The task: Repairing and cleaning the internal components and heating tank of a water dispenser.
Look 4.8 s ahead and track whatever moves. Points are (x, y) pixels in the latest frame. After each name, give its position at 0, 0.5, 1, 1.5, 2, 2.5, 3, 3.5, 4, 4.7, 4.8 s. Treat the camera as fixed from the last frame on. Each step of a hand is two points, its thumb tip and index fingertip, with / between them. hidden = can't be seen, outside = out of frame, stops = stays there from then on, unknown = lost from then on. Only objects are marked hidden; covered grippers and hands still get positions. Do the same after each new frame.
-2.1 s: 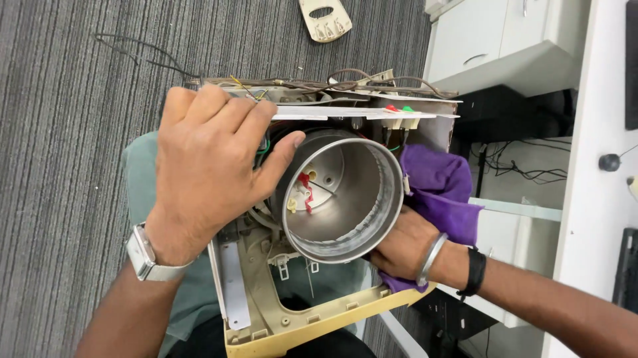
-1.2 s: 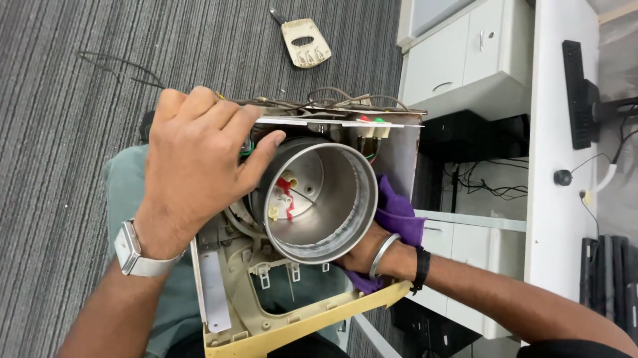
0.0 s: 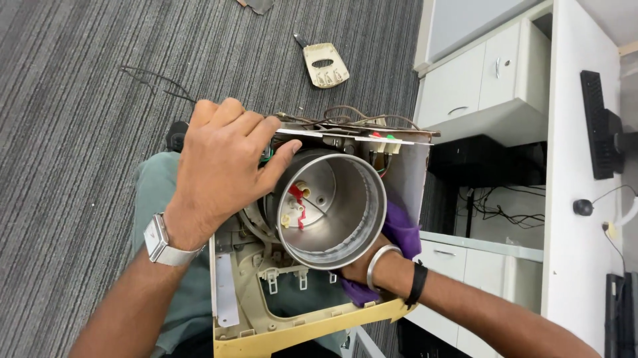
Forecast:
open water dispenser body with steel tank: (319, 224) (321, 226) (317, 227) (314, 224) (312, 228) (317, 229) (315, 223) (312, 225) (310, 227) (302, 226) (303, 230)
purple cloth: (394, 239) (388, 249) (358, 265) (356, 263) (325, 278) (321, 282) (330, 274) (332, 275) (351, 269) (318, 227) (318, 230)
left hand: (297, 146)/(275, 130) (297, 145)/(274, 129) (298, 148)/(272, 136) (301, 152)/(274, 134) (302, 151)/(274, 132) (302, 149)/(276, 133) (299, 147)/(272, 131) (299, 148)/(273, 132) (301, 151)/(271, 138) (305, 151)/(270, 147) (307, 152)/(271, 148)
right hand: (338, 257)/(327, 249) (333, 265)/(320, 256) (326, 295)/(310, 255) (323, 276)/(311, 247) (323, 280)/(312, 252) (319, 275)/(309, 252) (327, 272)/(318, 253) (339, 280)/(325, 254) (335, 311)/(319, 275) (274, 288)/(270, 283) (274, 286)/(267, 280)

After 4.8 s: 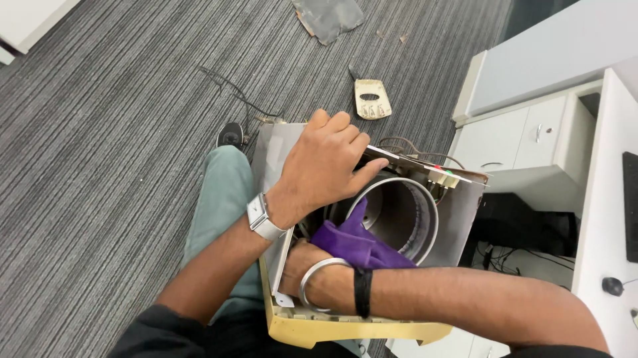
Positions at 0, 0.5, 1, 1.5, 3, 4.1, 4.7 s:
open water dispenser body with steel tank: (367, 232) (367, 237) (368, 235) (367, 236) (393, 244) hidden (390, 237)
purple cloth: (357, 244) (370, 246) (371, 244) (373, 243) outside (404, 315) (404, 315)
blue-handled screwdriver: hidden hidden hidden hidden hidden (494, 326) (422, 225)
left hand: (387, 164)/(354, 154) (387, 162)/(357, 152) (387, 163)/(356, 154) (387, 165)/(356, 156) (375, 164)/(369, 144) unknown
right hand: (306, 288)/(299, 280) (317, 277)/(318, 274) (313, 271)/(307, 263) (310, 272)/(300, 260) (553, 353)/outside (499, 327)/(497, 327) (412, 243)/(426, 228)

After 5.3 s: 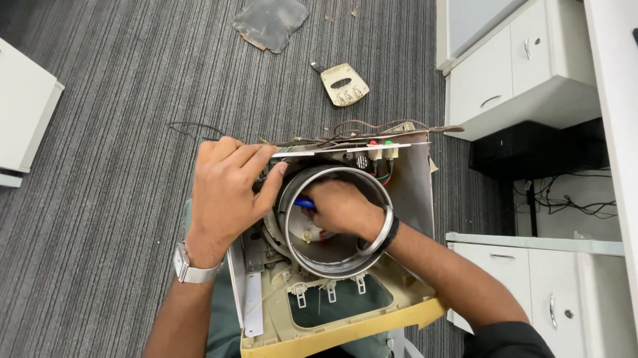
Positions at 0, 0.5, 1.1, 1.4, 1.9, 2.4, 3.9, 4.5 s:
open water dispenser body with steel tank: (334, 237) (334, 238) (331, 236) (332, 237) (332, 234) (324, 233) (344, 231) (323, 216)
blue-handled screwdriver: (306, 204) (371, 171) (363, 163) (358, 166) (354, 163) (351, 162) (365, 176) (376, 182)
red-handled screwdriver: (334, 185) (352, 164) (350, 153) (345, 155) (341, 152) (338, 151) (353, 164) (367, 182)
left hand: (282, 166)/(274, 152) (276, 159)/(278, 148) (302, 218)/(287, 215) (334, 313)/(332, 287) (325, 298)/(349, 276) (327, 284)/(348, 266) (274, 157)/(253, 124) (275, 169)/(260, 166)
right hand: (310, 216)/(308, 200) (342, 185)/(349, 177) (349, 172)/(362, 170) (347, 171)/(359, 166) (350, 168)/(361, 164) (350, 169)/(362, 165) (359, 178)/(365, 173) (351, 189)/(360, 178)

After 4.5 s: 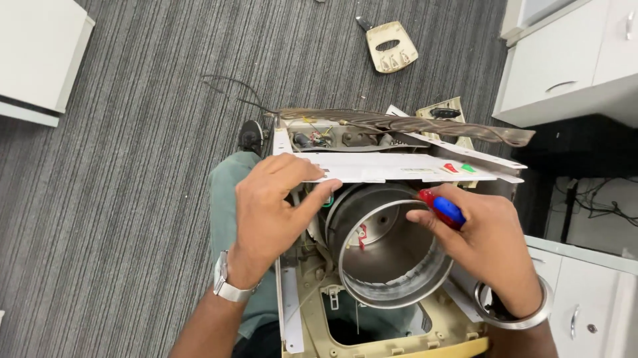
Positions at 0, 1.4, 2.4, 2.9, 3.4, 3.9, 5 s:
open water dispenser body with steel tank: (384, 244) (375, 277) (347, 202) (345, 161) (324, 192) (454, 242) (434, 249)
blue-handled screwdriver: (448, 210) (550, 357) outside outside outside hidden (429, 175)
red-handled screwdriver: (430, 201) (402, 205) stops
small screw: hidden outside outside outside hidden hidden (361, 157)
left hand: (337, 184)/(319, 178) (315, 181)/(298, 176) (363, 151)/(356, 143) outside (498, 201)/(497, 196) (378, 127)/(361, 117) (370, 171)/(362, 150)
right hand: (417, 213)/(427, 200) outside/(513, 302) outside outside outside outside (378, 168)/(374, 152)

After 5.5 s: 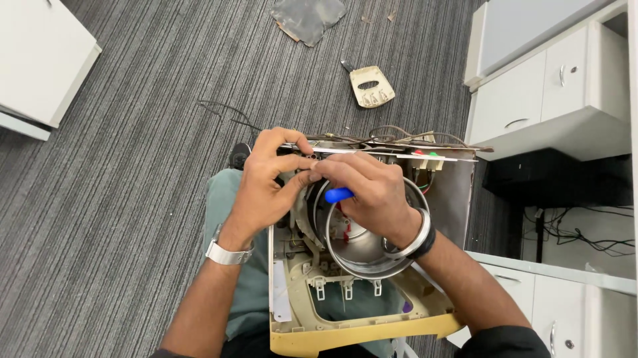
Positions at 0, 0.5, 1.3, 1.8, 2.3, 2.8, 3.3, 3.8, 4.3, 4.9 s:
open water dispenser body with steel tank: (369, 239) (368, 239) (365, 240) (367, 241) (367, 240) (367, 242) (365, 241) (364, 241) (358, 240) (344, 235)
blue-handled screwdriver: (339, 195) (429, 161) (397, 162) (395, 151) (394, 151) (396, 151) (391, 152) (323, 194) (299, 229) (278, 242)
small screw: (313, 167) (321, 169) (323, 170) (322, 171) (322, 171) (323, 172) (323, 189) hidden hidden hidden
left hand: (317, 177)/(314, 164) (318, 176)/(319, 165) (319, 176)/(319, 165) (320, 179)/(319, 165) (319, 181)/(317, 168) (320, 182)/(316, 168) (297, 166)/(298, 152) (251, 164)/(280, 135) (243, 160)/(283, 132) (224, 154)/(272, 127)
right hand: (334, 179)/(318, 166) (483, 132)/(413, 146) (397, 157)/(379, 157) (395, 152)/(389, 142) (386, 152)/(391, 139) (388, 153)/(394, 140) (390, 147)/(394, 136) (315, 191)/(313, 198) (278, 237)/(288, 236) (263, 244)/(269, 240)

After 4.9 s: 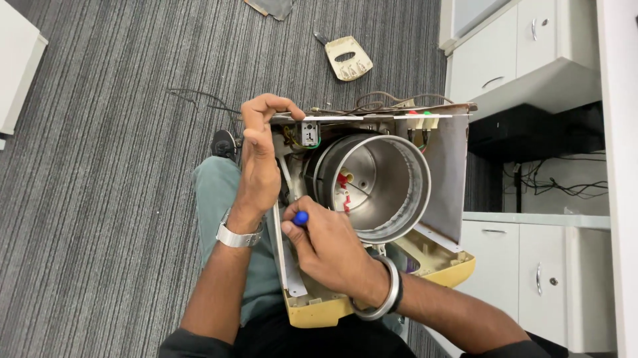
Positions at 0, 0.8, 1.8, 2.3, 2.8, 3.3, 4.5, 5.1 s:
open water dispenser body with steel tank: (369, 204) (345, 222) (340, 213) (335, 212) (332, 213) stops
left hand: (251, 134)/(286, 105) (251, 150)/(286, 116) (255, 140)/(287, 121) (247, 143)/(283, 117) (253, 138)/(285, 124) (253, 141)/(287, 130) (265, 137)/(296, 120) (264, 138)/(296, 118)
right hand: (286, 222)/(291, 218) (276, 226)/(277, 206) (285, 229)/(283, 214) (283, 231)/(279, 215) (284, 229)/(282, 215) (281, 235)/(279, 220) stops

